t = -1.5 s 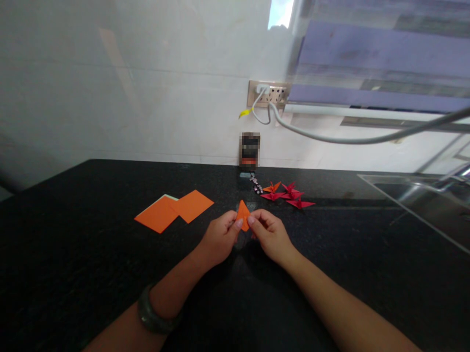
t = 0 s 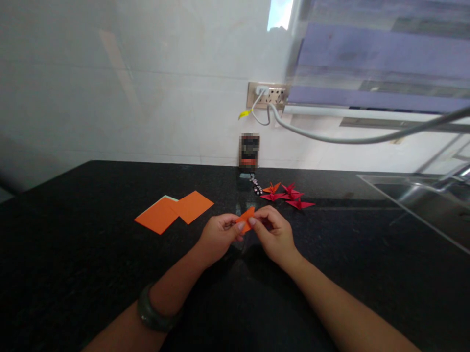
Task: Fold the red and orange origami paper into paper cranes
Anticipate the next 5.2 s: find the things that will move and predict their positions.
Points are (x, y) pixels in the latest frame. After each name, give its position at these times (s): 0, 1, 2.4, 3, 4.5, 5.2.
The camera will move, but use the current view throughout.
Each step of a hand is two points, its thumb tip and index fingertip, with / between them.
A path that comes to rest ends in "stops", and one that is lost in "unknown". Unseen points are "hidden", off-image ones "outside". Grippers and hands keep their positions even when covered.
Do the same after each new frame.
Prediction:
left hand: (246, 225)/(246, 227) (242, 217)/(246, 222) (244, 225)/(241, 227) (240, 220)/(242, 219) (242, 218)/(242, 225) (244, 221)/(245, 221)
right hand: (252, 219)/(251, 221) (251, 218)/(251, 220) (242, 225)/(246, 222) (247, 219)/(247, 224) stops

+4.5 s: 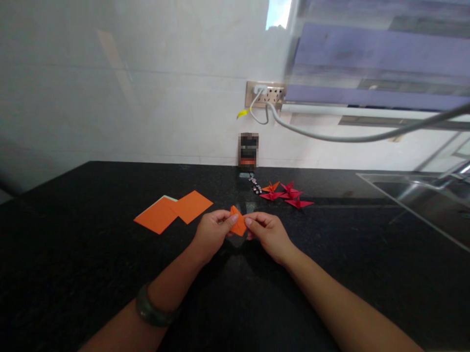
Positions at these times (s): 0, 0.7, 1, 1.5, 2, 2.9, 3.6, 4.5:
left hand: (241, 217)/(241, 223) (242, 219)/(243, 220) (240, 216)/(242, 217) (239, 217)/(244, 214) (239, 220)/(240, 213) (244, 220)/(239, 213) (243, 220)/(240, 219) (241, 220)/(239, 220)
right hand: (244, 219)/(241, 222) (245, 219)/(245, 220) (245, 220)/(243, 217) (244, 226)/(240, 214) (244, 228)/(239, 217) (249, 217)/(250, 224) (243, 221)/(246, 223) (238, 232)/(237, 222)

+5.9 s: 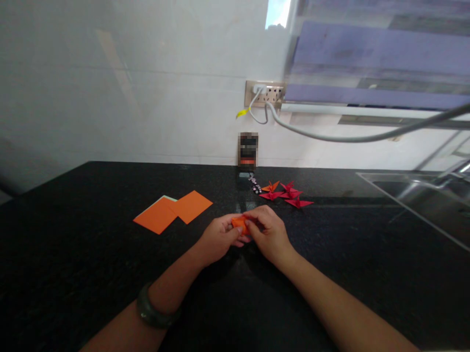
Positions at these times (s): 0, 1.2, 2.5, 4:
left hand: (246, 229)/(248, 218) (244, 225)/(247, 216) (240, 218)/(245, 221) (235, 218)/(241, 223)
right hand: (250, 221)/(242, 218) (248, 224)/(239, 225) (248, 225)/(242, 229) (241, 231)/(244, 234)

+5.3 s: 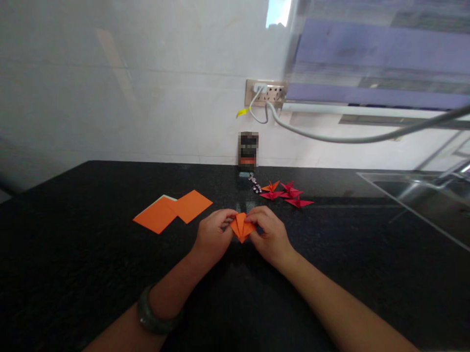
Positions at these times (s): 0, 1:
partly folded orange origami paper: (242, 227) (250, 222)
left hand: (231, 225)/(238, 216) (241, 216)/(246, 226)

